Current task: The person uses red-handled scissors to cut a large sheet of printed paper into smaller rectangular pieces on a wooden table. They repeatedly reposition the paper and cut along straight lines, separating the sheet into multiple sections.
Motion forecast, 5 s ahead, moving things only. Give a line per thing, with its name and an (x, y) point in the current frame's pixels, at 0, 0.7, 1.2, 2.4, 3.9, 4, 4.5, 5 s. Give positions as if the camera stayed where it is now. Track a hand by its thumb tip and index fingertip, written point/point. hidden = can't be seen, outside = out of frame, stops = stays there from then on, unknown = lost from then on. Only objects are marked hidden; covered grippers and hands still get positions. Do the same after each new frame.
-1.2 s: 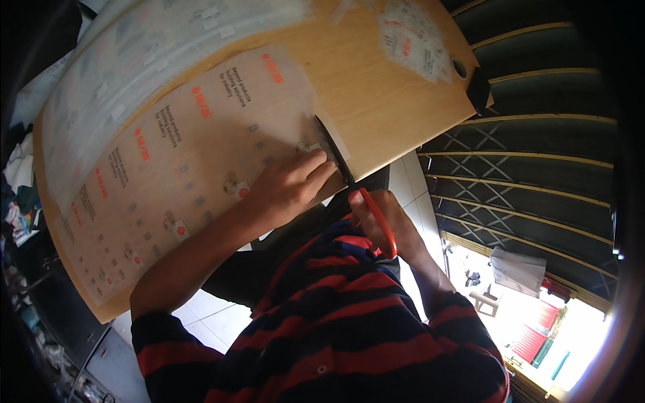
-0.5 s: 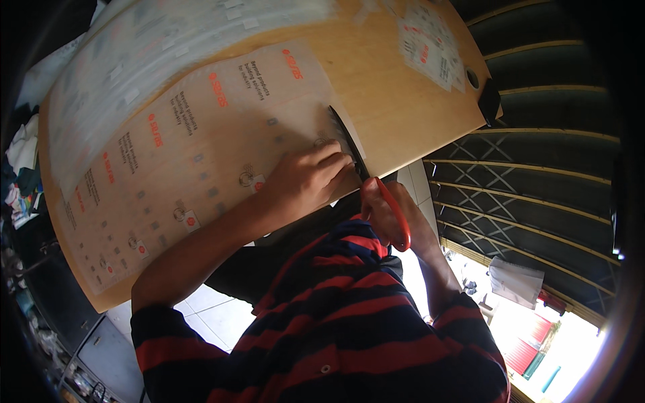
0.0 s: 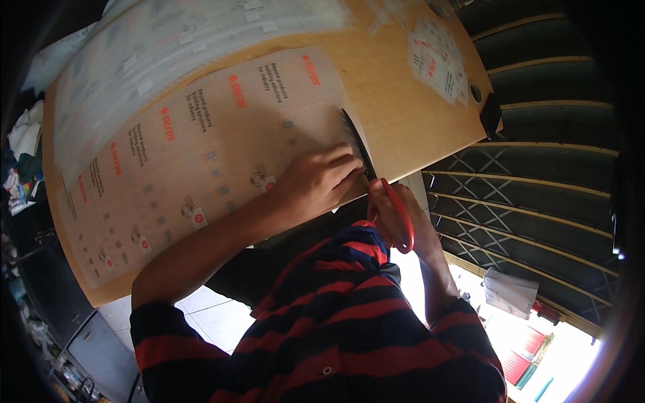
red-handled scissors: (375, 179) (376, 169) (377, 164) (374, 190) (383, 184) (381, 180) (378, 179) (375, 166)
large translucent sheet with red logos: (210, 163) (207, 163) (205, 163) (214, 201) stops
left hand: (357, 176)/(357, 170) (360, 177)/(355, 174) (363, 181)/(357, 177) (317, 95)/(296, 70) (336, 123)/(320, 96) (335, 121)/(320, 97) (319, 99)/(306, 74) (321, 99)/(306, 74)
right hand: (374, 175)/(374, 213) (377, 158)/(382, 213) (379, 152)/(377, 204) (372, 197)/(377, 221) (377, 188)/(387, 218) (377, 182)/(386, 216) (374, 179)/(376, 209) (377, 160)/(383, 208)

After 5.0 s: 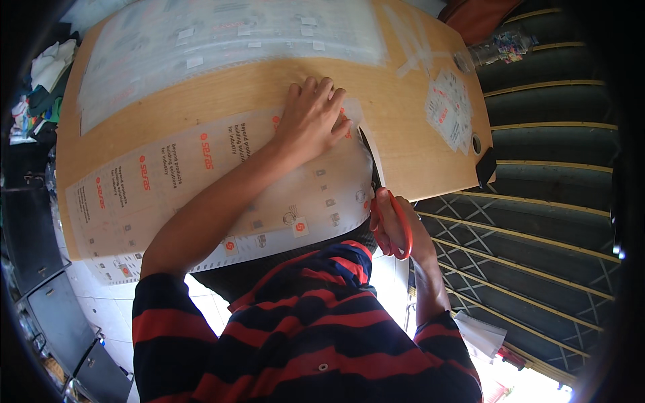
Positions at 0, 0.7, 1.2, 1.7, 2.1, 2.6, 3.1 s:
red-handled scissors: (380, 188) (381, 190) (386, 187) (385, 182) (384, 178) (381, 171) (385, 164)
left hand: (346, 121)/(340, 96) (342, 101)/(339, 96) (346, 96)/(341, 97) stops
right hand: (383, 183)/(378, 228) (391, 188)/(379, 225) (383, 192)/(382, 219) (381, 190)/(381, 216) (379, 188)/(378, 210) (378, 178)/(376, 206) (385, 166)/(380, 200)

